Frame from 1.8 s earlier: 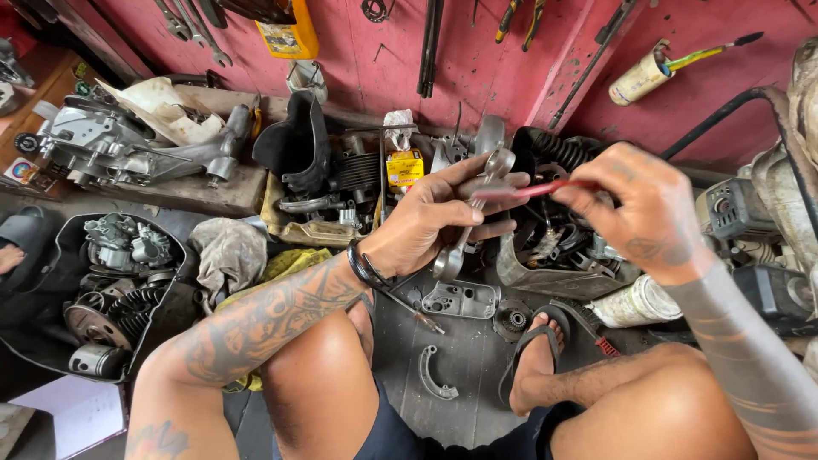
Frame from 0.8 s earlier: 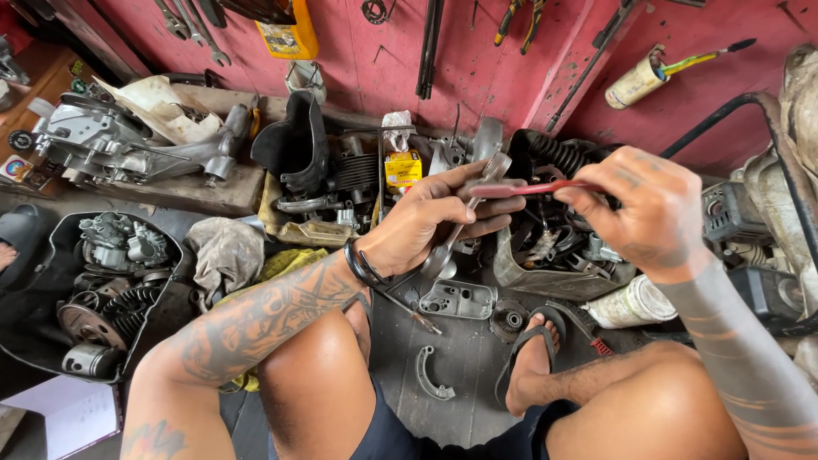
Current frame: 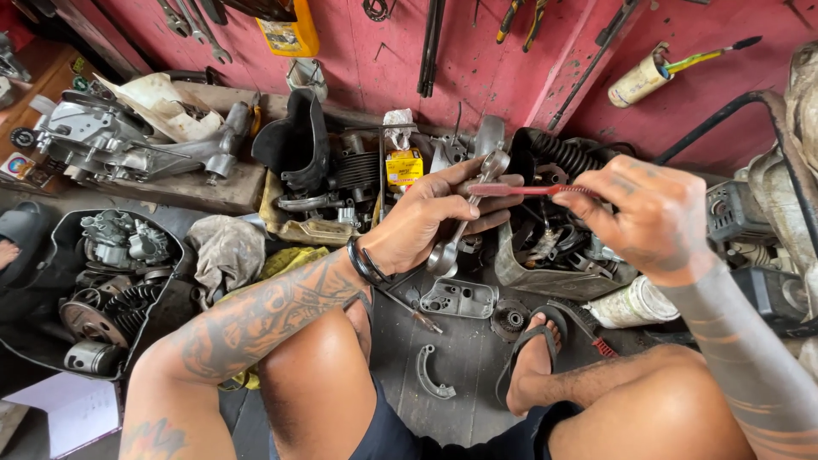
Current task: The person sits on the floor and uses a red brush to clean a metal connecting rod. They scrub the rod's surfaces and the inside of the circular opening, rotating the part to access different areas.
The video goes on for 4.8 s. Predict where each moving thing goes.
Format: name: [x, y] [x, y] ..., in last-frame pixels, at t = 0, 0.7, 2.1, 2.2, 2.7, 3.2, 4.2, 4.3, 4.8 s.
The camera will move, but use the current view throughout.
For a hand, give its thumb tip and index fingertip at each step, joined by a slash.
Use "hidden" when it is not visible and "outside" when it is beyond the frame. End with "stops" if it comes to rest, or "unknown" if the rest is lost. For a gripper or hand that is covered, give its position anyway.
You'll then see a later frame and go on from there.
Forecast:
red toothbrush: [544, 190] [556, 184] [562, 180] [559, 181] [556, 186] stops
left hand: [469, 216]/[499, 159] [469, 217]/[494, 155] [471, 221]/[498, 159] [470, 217]/[494, 158] [477, 221]/[491, 150] [466, 228]/[490, 152] [465, 228]/[494, 154] [454, 230]/[496, 152] [466, 210]/[489, 148]
right hand: [562, 190]/[580, 187] [566, 181]/[591, 179] [579, 176]/[605, 173] [573, 179]/[599, 177] [569, 182]/[596, 184] [565, 188]/[591, 191] [570, 189]/[590, 187] [571, 188]/[594, 185] [569, 192]/[575, 185]

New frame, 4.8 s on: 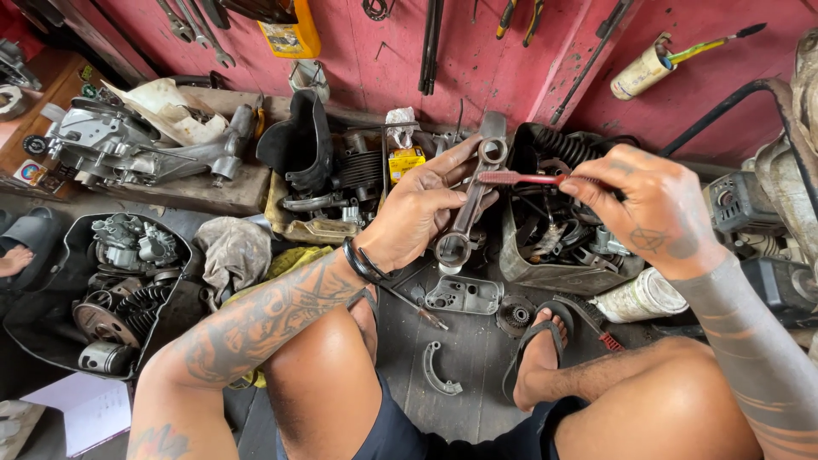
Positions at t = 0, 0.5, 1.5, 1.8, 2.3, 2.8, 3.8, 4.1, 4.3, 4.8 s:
red toothbrush: [553, 180] [539, 201] [537, 201] [533, 207] [541, 189] [521, 217] [559, 177] [550, 183] [552, 182] [556, 178]
left hand: [464, 204]/[486, 140] [459, 185]/[474, 130] [462, 185]/[476, 135] [462, 185]/[473, 136] [461, 184]/[473, 135] [462, 185]/[474, 140] [465, 191]/[486, 149] [467, 198]/[485, 152] [470, 199]/[484, 153] [477, 200]/[488, 153]
right hand: [569, 184]/[575, 176] [554, 206]/[560, 198] [554, 206]/[559, 198] [548, 209]/[553, 198] [559, 191]/[568, 181] [535, 218]/[546, 208] [572, 180]/[591, 169] [567, 185]/[584, 175] [572, 184]/[586, 172] [573, 176]/[593, 165]

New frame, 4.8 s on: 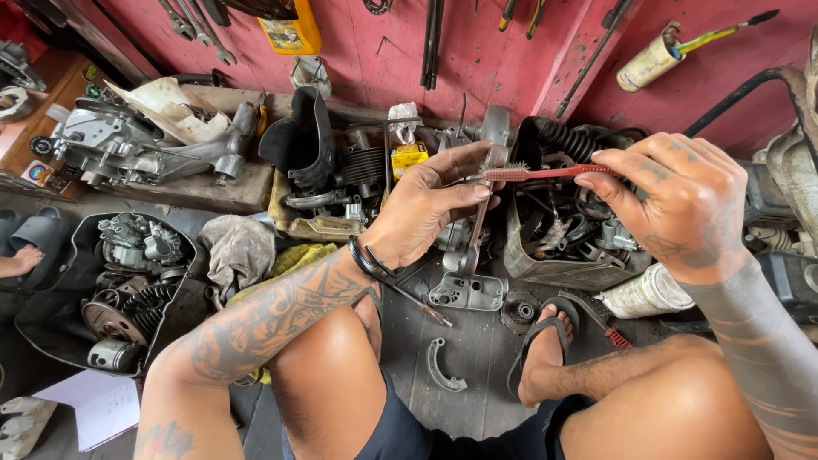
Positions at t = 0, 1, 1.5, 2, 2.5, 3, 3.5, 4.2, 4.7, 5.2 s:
metal connecting rod: [479, 213] [477, 215] [483, 203] [490, 203] [496, 204] [491, 205] [488, 203] [491, 200] [494, 199] [498, 206]
red toothbrush: [562, 172] [554, 179] [574, 169] [586, 163] [586, 170] [573, 188] [574, 186] [590, 163] [580, 175] [580, 183]
left hand: [480, 196]/[492, 147] [479, 203]/[491, 144] [478, 212]/[498, 156] [481, 216]/[502, 154] [483, 221]/[505, 157] [484, 227]/[508, 155] [482, 225]/[501, 155] [480, 219]/[496, 150] [484, 218]/[496, 150] [487, 227]/[494, 158]
right hand: [580, 170]/[601, 159] [575, 179]/[592, 165] [594, 171]/[606, 165] [607, 167]/[618, 161] [609, 177]/[611, 166] [590, 192]/[590, 185] [592, 185]/[605, 176] [606, 168]/[616, 163] [593, 179]/[594, 182] [596, 187]/[588, 193]

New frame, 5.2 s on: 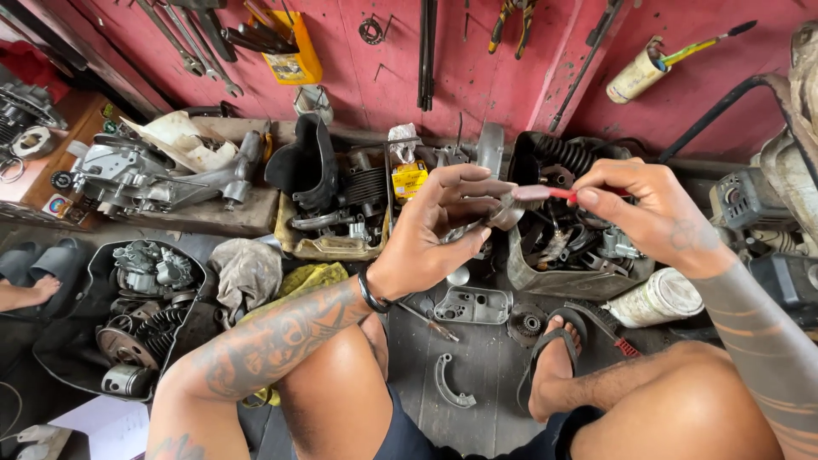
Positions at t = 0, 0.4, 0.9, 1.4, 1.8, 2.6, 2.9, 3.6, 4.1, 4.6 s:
metal connecting rod: [491, 221] [490, 228] [479, 242] [474, 241] [474, 241] [471, 234] [469, 227] [468, 228] [468, 224] [458, 219]
red toothbrush: [570, 195] [571, 192] [562, 180] [561, 175] [551, 192] [544, 201] [524, 219] [514, 233] [547, 189] [501, 244]
left hand: [481, 241]/[485, 176] [482, 248]/[485, 168] [474, 229]/[494, 175] [470, 223]/[488, 174] [475, 216]/[490, 178] [474, 204]/[489, 183] [470, 205]/[483, 178] [467, 198]/[481, 175] [467, 196]/[480, 170] [455, 184]/[465, 161]
right hand: [585, 199]/[579, 205] [585, 194]/[582, 202] [575, 183]/[570, 180] [578, 180]/[582, 170] [564, 194]/[566, 187] [554, 196]/[568, 184] [539, 210]/[551, 193] [525, 235]/[539, 213] [559, 192]/[570, 185] [515, 244]/[529, 228]

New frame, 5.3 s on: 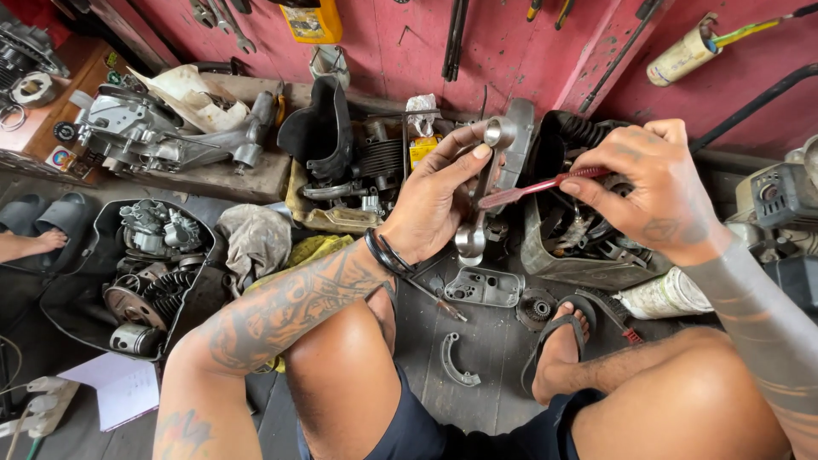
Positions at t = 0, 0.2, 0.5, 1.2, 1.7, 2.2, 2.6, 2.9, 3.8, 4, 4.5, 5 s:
metal connecting rod: [483, 190] [481, 191] [481, 195] [486, 198] [490, 205] [493, 212] [494, 218] [497, 219] [498, 205] [496, 206] [509, 201] [507, 203]
red toothbrush: [551, 184] [534, 210] [535, 208] [582, 162] [567, 179] [592, 163] [599, 171] [609, 175] [592, 168] [586, 169] [599, 193] [595, 198]
left hand: [479, 156]/[487, 131] [477, 157]/[487, 132] [478, 160]/[489, 138] [488, 166]/[502, 141] [493, 170]/[509, 144] [504, 190]/[516, 164] [507, 195]/[522, 163] [510, 196]/[524, 169] [499, 182]/[495, 158] [506, 183]/[496, 147] [519, 205]/[523, 159] [517, 208]/[529, 162]
right hand: [568, 187]/[577, 174] [545, 215]/[562, 194] [549, 207]/[567, 192] [590, 164]/[617, 155] [583, 176]/[607, 165] [612, 165]/[618, 167] [618, 169]/[627, 165] [625, 176]/[642, 164] [617, 153]/[651, 172] [615, 164]/[633, 169] [616, 215]/[634, 201] [613, 210]/[611, 211]

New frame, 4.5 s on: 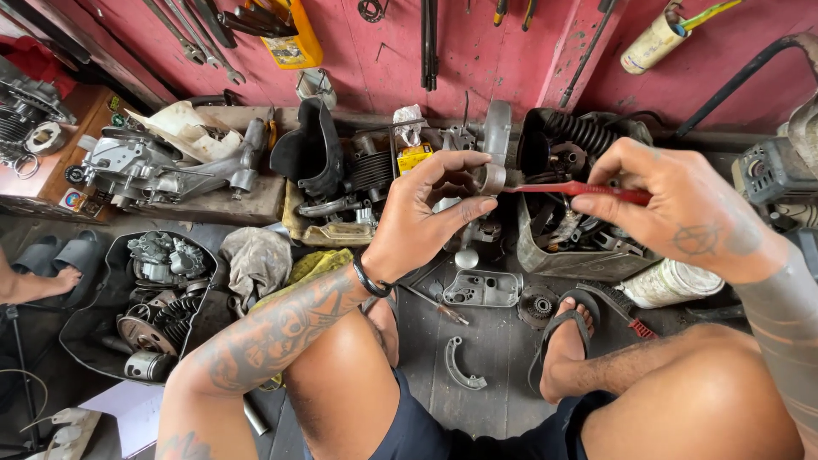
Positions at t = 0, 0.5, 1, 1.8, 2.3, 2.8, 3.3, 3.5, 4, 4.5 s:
right hand: [587, 207]/[603, 192] [584, 203]/[585, 203] [582, 207]/[576, 198] [575, 210]/[575, 194] [572, 226]/[582, 193] [567, 216]/[554, 193] [567, 211]/[565, 196] [576, 205]/[560, 192] [578, 215]/[578, 201] [582, 199]/[575, 196]

